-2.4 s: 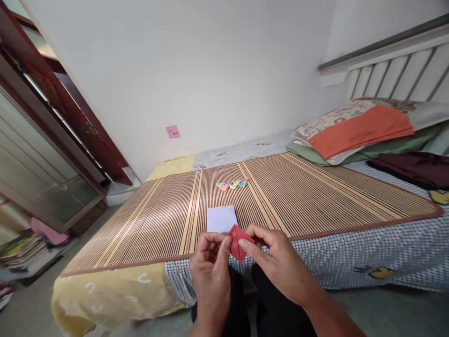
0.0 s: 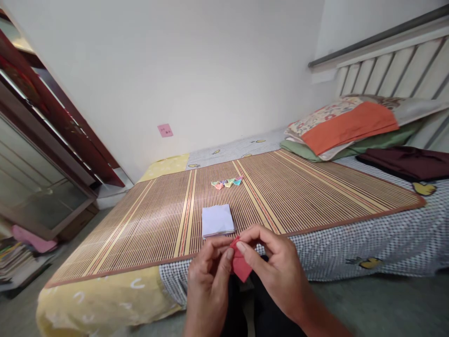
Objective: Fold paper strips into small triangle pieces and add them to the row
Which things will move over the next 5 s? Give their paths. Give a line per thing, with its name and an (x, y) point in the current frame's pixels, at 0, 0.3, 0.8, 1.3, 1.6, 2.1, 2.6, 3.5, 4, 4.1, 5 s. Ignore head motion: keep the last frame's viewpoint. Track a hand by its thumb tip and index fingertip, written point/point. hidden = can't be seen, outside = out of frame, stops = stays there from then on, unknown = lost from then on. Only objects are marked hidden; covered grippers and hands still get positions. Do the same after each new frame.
red folded paper: (241, 261) (239, 261) (240, 261) (238, 253) (241, 252) (243, 260) (239, 261) (249, 271) (242, 251) (240, 249) (244, 260)
left hand: (233, 250)/(235, 243) (231, 248)/(237, 239) (237, 250)/(239, 251) (233, 243)/(234, 251) (234, 241)/(235, 249) (239, 244)/(240, 254) (232, 243)/(234, 257) (243, 256)/(238, 269) (230, 243)/(230, 257) (228, 243)/(228, 256) (239, 253)/(242, 265)
right hand: (240, 242)/(239, 252) (239, 240)/(241, 249) (241, 242)/(237, 238) (244, 240)/(242, 241) (248, 238)/(249, 255) (248, 244)/(251, 261) (247, 252)/(249, 266) (242, 259)/(252, 274) (231, 266)/(232, 267) (230, 267)/(231, 266) (246, 243)/(251, 261)

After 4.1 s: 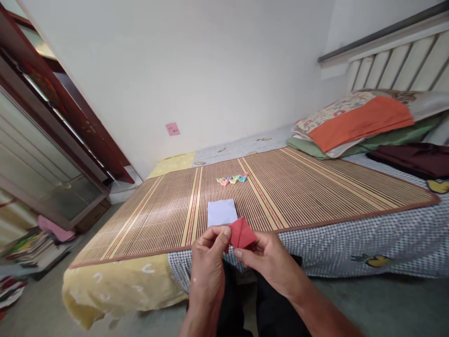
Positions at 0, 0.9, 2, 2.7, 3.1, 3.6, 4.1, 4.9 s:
red folded paper: (242, 234) (246, 244) (242, 237) (239, 230) (236, 230) (238, 230) (238, 233) (240, 238)
left hand: (231, 227)/(231, 239) (241, 237)/(243, 248) (235, 237)/(236, 231) (228, 237)/(231, 234) (229, 235)/(229, 232) (230, 237)/(232, 226) (231, 237)/(236, 228) (236, 242)/(240, 235)
right hand: (233, 249)/(234, 250) (248, 229)/(252, 244) (254, 233)/(243, 231) (252, 235)/(247, 233) (249, 233)/(246, 238) (248, 230)/(250, 237) (244, 231)/(247, 237) (245, 233)/(248, 243)

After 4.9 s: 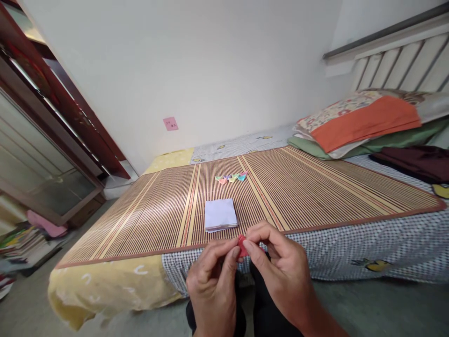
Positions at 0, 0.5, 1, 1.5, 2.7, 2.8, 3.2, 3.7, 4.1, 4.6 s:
left hand: (236, 249)/(241, 243) (240, 249)/(243, 245) (247, 253)/(241, 257) (238, 245)/(245, 255) (238, 247)/(238, 257) (239, 248)/(238, 260) (233, 245)/(230, 259) (233, 245)/(232, 255) (239, 248)/(238, 257) (235, 245)/(243, 261)
right hand: (247, 241)/(250, 252) (242, 243)/(238, 243) (247, 236)/(248, 247) (249, 235)/(251, 247) (240, 248)/(245, 265) (240, 248)/(246, 267) (262, 230)/(253, 252) (246, 244)/(249, 264) (243, 243)/(245, 261) (245, 245)/(243, 256)

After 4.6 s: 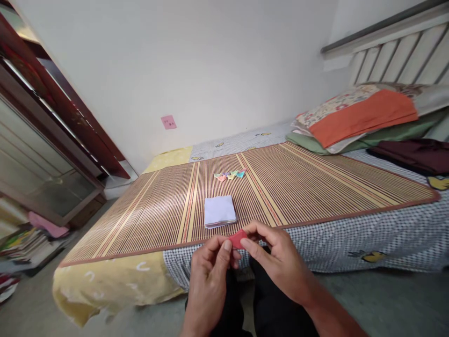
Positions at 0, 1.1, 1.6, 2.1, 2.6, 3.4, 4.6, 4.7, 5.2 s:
red folded paper: (238, 240) (230, 183) (216, 173) (215, 178) (214, 178) (218, 176) stops
left hand: (232, 238)/(240, 254) (232, 179)/(230, 187) (218, 171)/(219, 177) (213, 175)/(215, 179) (211, 174)/(211, 180) (217, 171)/(221, 173) (223, 176)/(222, 177) (221, 174)/(227, 181) (226, 178)/(227, 185)
right hand: (242, 238)/(240, 249) (185, 224)/(189, 217) (216, 172)/(218, 178) (216, 177)/(220, 184) (216, 180)/(214, 176) (222, 174)/(213, 174) (220, 171)/(220, 176) (221, 169)/(224, 175) (221, 171)/(224, 177)

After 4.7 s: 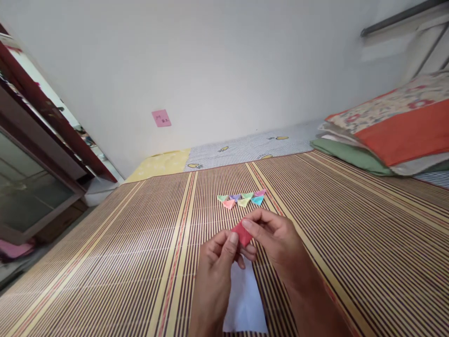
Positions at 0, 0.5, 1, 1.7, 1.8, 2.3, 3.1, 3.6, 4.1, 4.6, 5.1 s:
red folded paper: (242, 234) (240, 232) (238, 234) (240, 240) (241, 241) (226, 229) (226, 240) (215, 242) (218, 237) (224, 243) (231, 229)
left hand: (240, 230)/(253, 247) (250, 238)/(252, 256) (249, 240)/(251, 258) (254, 247)/(251, 254) (256, 248)/(252, 253) (228, 230)/(234, 245) (222, 232)/(226, 239) (213, 230)/(212, 240) (214, 228)/(214, 237) (222, 232)/(214, 224) (229, 237)/(230, 228)
right hand: (242, 219)/(247, 233) (238, 218)/(245, 231) (236, 229)/(241, 239) (235, 227)/(242, 242) (234, 228)/(242, 241) (235, 228)/(238, 243) (229, 235)/(220, 234) (230, 225)/(232, 245) (224, 242)/(232, 257) (224, 240)/(232, 255) (232, 219)/(237, 226)

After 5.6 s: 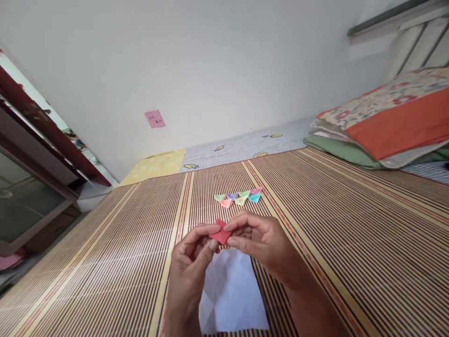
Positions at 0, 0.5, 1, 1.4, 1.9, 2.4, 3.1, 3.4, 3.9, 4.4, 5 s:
left hand: (218, 240)/(217, 230) (218, 239)/(218, 229) (217, 233)/(218, 232) (220, 232)/(220, 239) (218, 230)/(216, 235) (220, 230)/(215, 235) (216, 229)/(207, 229) (217, 228)/(209, 229) (221, 227)/(216, 228) (221, 230)/(217, 230) (221, 229)/(223, 237)
right hand: (226, 239)/(224, 233) (226, 240)/(224, 239) (225, 230)/(227, 243) (223, 227)/(225, 239) (223, 227)/(225, 237) (224, 227)/(227, 234) (228, 231)/(230, 234) (229, 232)/(228, 237) (229, 229)/(231, 232) (226, 227)/(228, 223) (229, 225)/(227, 228)

